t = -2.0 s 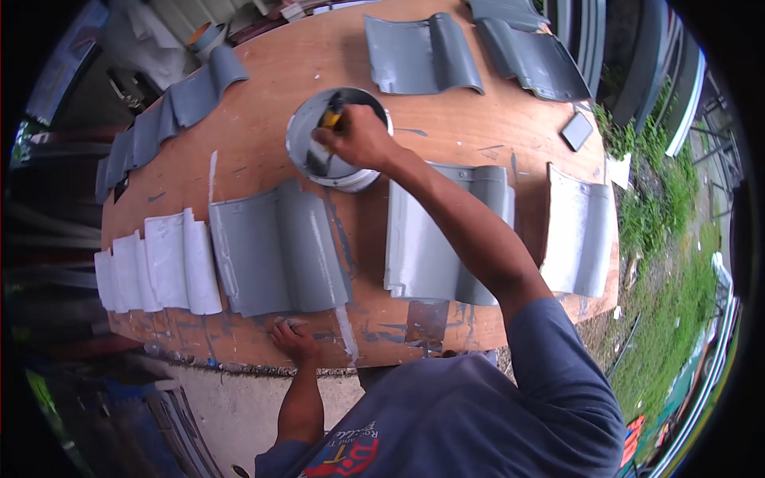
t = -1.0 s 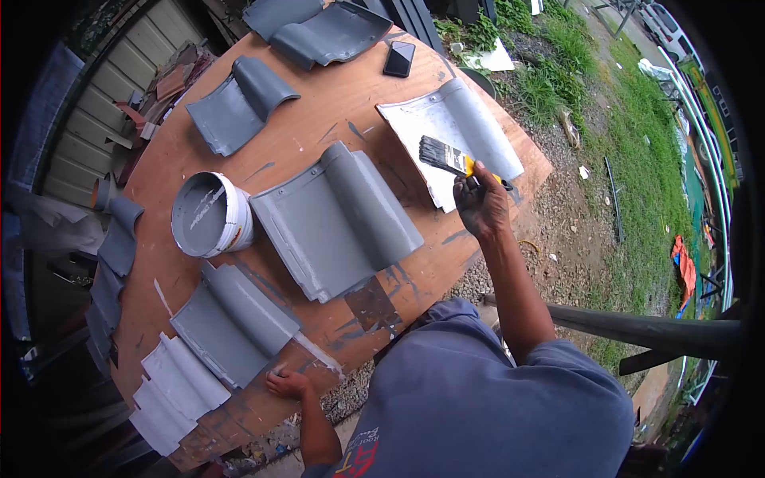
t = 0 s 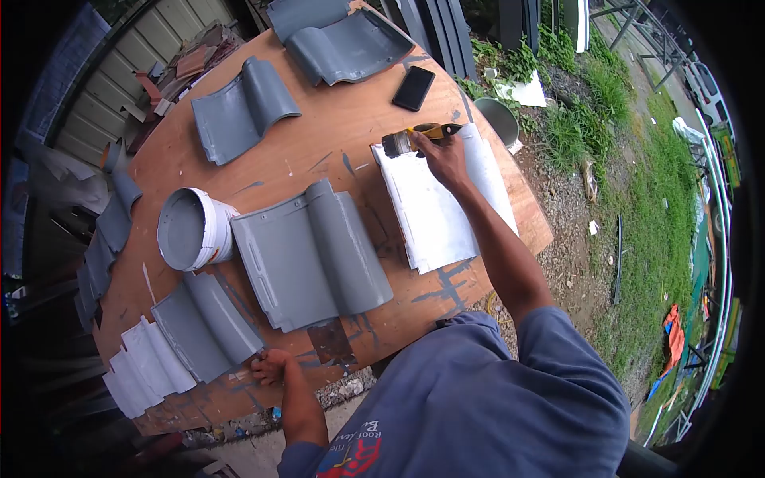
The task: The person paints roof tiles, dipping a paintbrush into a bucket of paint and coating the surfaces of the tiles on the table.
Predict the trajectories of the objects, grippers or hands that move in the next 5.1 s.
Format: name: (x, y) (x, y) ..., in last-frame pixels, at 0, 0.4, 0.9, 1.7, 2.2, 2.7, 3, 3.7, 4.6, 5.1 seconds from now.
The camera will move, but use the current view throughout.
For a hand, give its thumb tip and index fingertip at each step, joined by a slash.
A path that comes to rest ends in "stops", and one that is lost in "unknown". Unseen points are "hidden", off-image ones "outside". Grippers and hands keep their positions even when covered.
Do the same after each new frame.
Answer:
yellow-handled paintbrush: (418, 137) (434, 132) (415, 136) (406, 141) (407, 163) (431, 130) (423, 126) (424, 130) (161, 245) (176, 211)
right hand: (417, 135)/(418, 134) (428, 132)/(433, 134) (413, 135)/(414, 134) (406, 145)/(407, 138) (408, 162)/(407, 156) (432, 132)/(435, 130) (425, 128)/(427, 128) (421, 134)/(427, 134) (159, 253)/(165, 242) (173, 202)/(177, 205)

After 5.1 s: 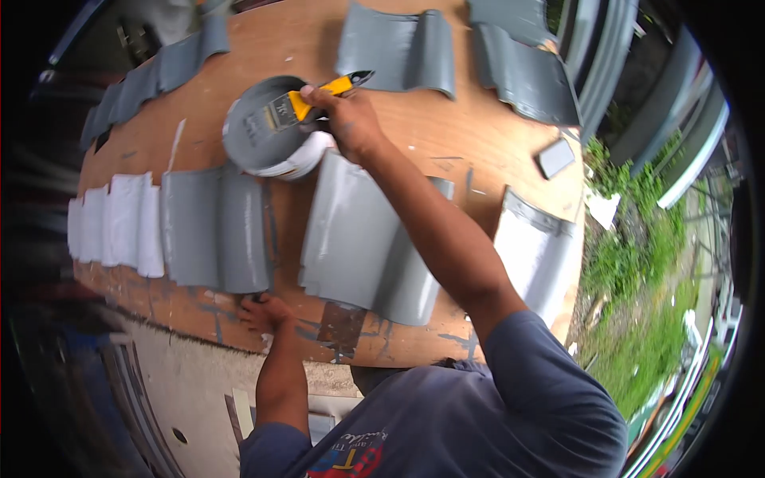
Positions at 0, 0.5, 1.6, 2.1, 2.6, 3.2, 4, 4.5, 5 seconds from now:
yellow-handled paintbrush: (300, 104) (589, 244) (582, 240) (559, 221) (572, 215) (604, 214) (598, 242) (602, 240) (603, 252)
right hand: (307, 91)/(303, 97) (587, 248)/(590, 239) (577, 235)/(579, 232) (555, 216)/(557, 214) (571, 217)/(573, 216) (599, 218)/(599, 220) (611, 237)/(607, 241) (607, 239)/(606, 242) (608, 243)/(606, 249)

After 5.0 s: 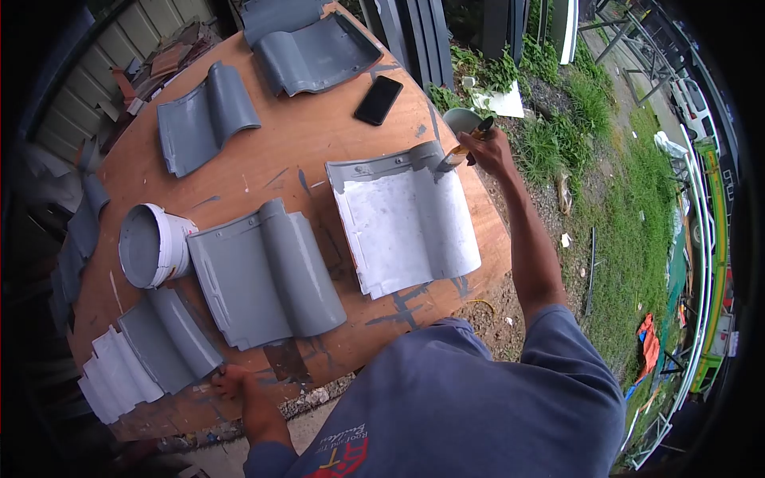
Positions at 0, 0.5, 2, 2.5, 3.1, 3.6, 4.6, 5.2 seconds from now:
yellow-handled paintbrush: (463, 148) (432, 175) (147, 225) (392, 182) (396, 255) (365, 170) (393, 263) (397, 312)
right hand: (460, 136)/(466, 143) (427, 163)/(436, 172) (147, 212)/(150, 218) (394, 184)/(395, 175) (401, 258)/(396, 250) (371, 177)/(370, 168) (401, 275)/(397, 262) (417, 322)/(397, 309)

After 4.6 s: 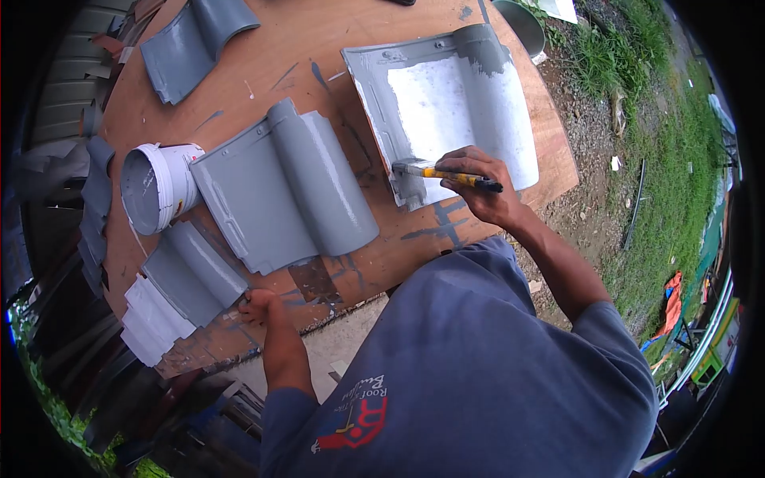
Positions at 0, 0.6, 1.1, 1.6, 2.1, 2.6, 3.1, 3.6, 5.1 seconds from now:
yellow-handled paintbrush: (435, 173) (438, 234) (414, 210) (401, 178) (401, 182) (391, 122) (411, 153) (425, 132) (400, 45)
right hand: (445, 189)/(440, 172) (461, 248)/(439, 231) (435, 228)/(415, 209) (419, 188)/(407, 176) (424, 194)/(403, 177) (403, 139)/(401, 122) (421, 164)/(416, 152) (424, 133)/(425, 125) (403, 48)/(406, 39)

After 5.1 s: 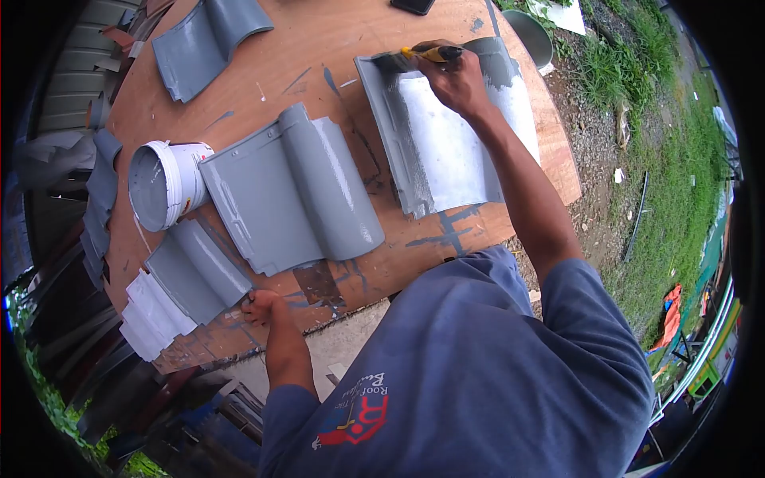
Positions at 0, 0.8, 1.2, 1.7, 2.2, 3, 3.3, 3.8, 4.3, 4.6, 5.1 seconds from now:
yellow-handled paintbrush: (414, 56) (418, 77) (444, 196) (413, 72) (453, 230) (456, 235) (481, 211) (439, 226) (488, 183) (452, 86) (470, 219)
right hand: (417, 59)/(419, 51) (425, 81)/(422, 69) (449, 197)/(441, 188) (422, 83)/(417, 71) (467, 243)/(454, 226) (468, 249)/(457, 234) (479, 215)/(480, 208) (442, 235)/(443, 228) (488, 189)/(491, 183) (460, 90)/(449, 81) (472, 215)/(472, 210)

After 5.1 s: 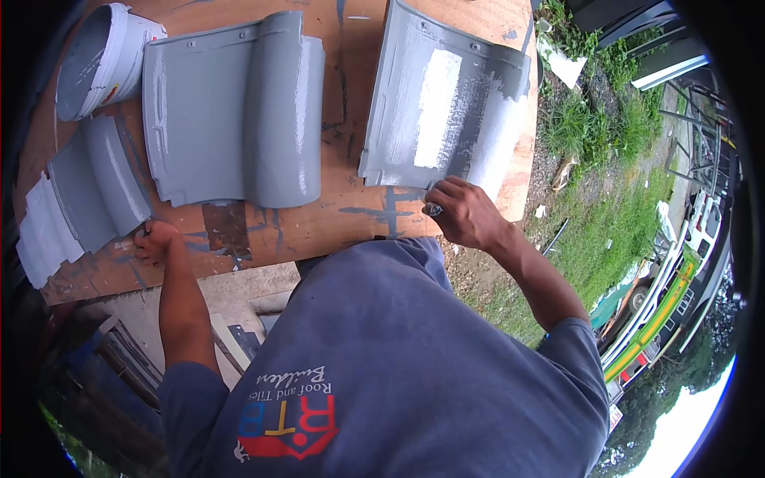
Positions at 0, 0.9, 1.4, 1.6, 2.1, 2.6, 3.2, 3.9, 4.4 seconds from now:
yellow-handled paintbrush: (432, 207) (444, 158) (458, 154) (490, 72) (506, 51) (464, 46) (421, 182) (453, 70) (438, 164)
right hand: (435, 203)/(437, 199) (442, 164)/(445, 159) (458, 155)/(460, 145) (486, 78)/(487, 70) (503, 61)/(506, 51) (464, 45)/(466, 40) (428, 187)/(423, 177) (450, 78)/(451, 64) (440, 172)/(438, 158)

